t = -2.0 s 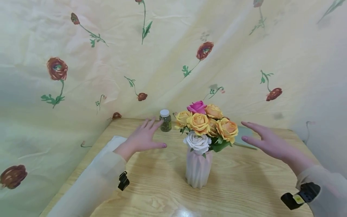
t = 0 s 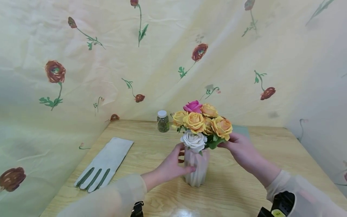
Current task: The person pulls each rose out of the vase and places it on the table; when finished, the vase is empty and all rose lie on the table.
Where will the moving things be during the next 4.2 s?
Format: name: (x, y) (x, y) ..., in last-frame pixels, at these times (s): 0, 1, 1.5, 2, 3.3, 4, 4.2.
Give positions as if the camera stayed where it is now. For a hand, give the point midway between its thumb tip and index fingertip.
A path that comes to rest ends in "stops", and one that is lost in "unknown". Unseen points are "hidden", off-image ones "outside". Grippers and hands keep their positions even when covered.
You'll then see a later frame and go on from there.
yellow rose: (221, 127) (225, 124) (237, 113) (262, 92) (304, 101) (260, 122) (252, 126)
right hand: (220, 136) (220, 128) (232, 118) (255, 105) (292, 108) (259, 132) (252, 136)

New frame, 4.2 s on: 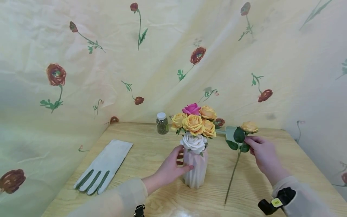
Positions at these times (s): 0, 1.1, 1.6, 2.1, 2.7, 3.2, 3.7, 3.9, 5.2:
yellow rose: (249, 128) (222, 145) (219, 149) stops
right hand: (250, 137) (227, 154) (225, 158) (225, 160) (228, 152) (226, 138) (221, 136) (220, 135) (210, 127)

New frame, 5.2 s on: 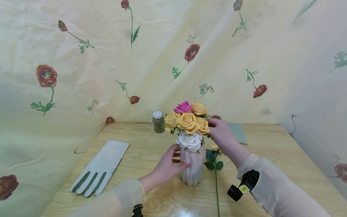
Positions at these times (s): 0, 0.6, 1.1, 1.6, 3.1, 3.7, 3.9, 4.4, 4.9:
yellow rose: (199, 110) (203, 105) (201, 108) (198, 108) (223, 93) (241, 89) (251, 88) (274, 87) (293, 95)
right hand: (206, 124) (213, 121) (209, 120) (203, 119) (221, 104) (236, 100) (244, 98) (265, 96) (282, 102)

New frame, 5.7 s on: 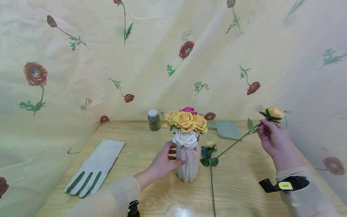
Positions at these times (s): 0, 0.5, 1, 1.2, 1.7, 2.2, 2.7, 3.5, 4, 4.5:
yellow rose: (275, 113) (245, 126) (228, 138) (223, 140) (217, 143) (214, 143) (214, 143) (212, 146) stops
right hand: (268, 119) (247, 135) (230, 146) (226, 148) (221, 152) (217, 152) (219, 152) (215, 139) (208, 135) (203, 133)

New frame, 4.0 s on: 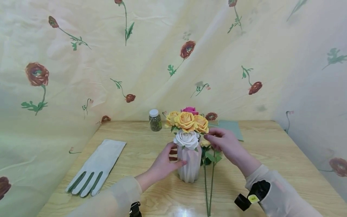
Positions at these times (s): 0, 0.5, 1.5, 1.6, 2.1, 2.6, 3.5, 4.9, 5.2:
yellow rose: (201, 124) (201, 124) (201, 122) (202, 120) (206, 111) (212, 106) (223, 100) (271, 99) (278, 103)
right hand: (209, 135) (205, 133) (203, 131) (202, 128) (208, 120) (211, 115) (223, 110) (262, 105) (269, 107)

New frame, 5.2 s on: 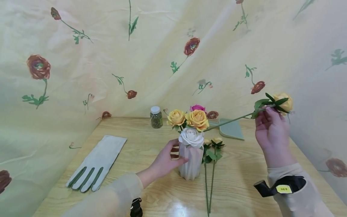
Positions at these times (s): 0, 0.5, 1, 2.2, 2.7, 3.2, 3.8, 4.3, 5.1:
yellow rose: (282, 103) (294, 108) hidden (239, 135) (232, 141) (230, 144) (231, 151) stops
right hand: (273, 107) (283, 110) unknown

